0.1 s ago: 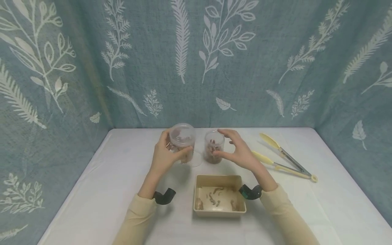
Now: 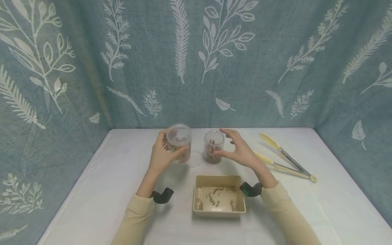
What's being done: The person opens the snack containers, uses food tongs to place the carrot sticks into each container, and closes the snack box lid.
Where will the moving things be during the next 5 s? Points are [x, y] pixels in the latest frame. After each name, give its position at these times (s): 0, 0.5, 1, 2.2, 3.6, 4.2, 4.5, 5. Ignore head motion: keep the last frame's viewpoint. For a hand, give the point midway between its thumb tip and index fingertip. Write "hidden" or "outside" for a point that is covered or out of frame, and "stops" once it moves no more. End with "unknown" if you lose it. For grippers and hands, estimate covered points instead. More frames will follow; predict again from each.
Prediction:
clear plastic snack jar: [178, 143] [170, 148] [167, 149] [163, 146] stops
clear plastic snack jar: [214, 147] [214, 147] [214, 147] [230, 142] [227, 152] [226, 150] [225, 155] [220, 162]
round clear plastic lid: [194, 159] [194, 159] [194, 159] [194, 159] [197, 156] [196, 136] [205, 142] [210, 148]
left hand: [173, 138] [163, 140] [160, 140] [162, 134] [193, 152] [190, 136] [198, 142] [205, 147]
right hand: [210, 141] [211, 138] [207, 143] [223, 139] [219, 148] [218, 146] [214, 149] [209, 154]

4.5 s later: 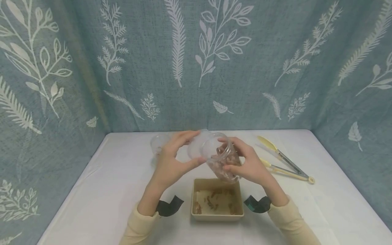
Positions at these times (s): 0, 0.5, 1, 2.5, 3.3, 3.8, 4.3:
clear plastic snack jar: [222, 158] [217, 165] [215, 175] [214, 188] [213, 170] [213, 152] [213, 157]
round clear plastic lid: [202, 146] [206, 152] [209, 160] [207, 166] [211, 153] [214, 140] [213, 147]
left hand: [195, 145] [202, 150] [204, 160] [204, 162] [197, 150] [201, 140] [201, 147]
right hand: [211, 152] [206, 157] [207, 163] [206, 174] [205, 159] [206, 147] [205, 152]

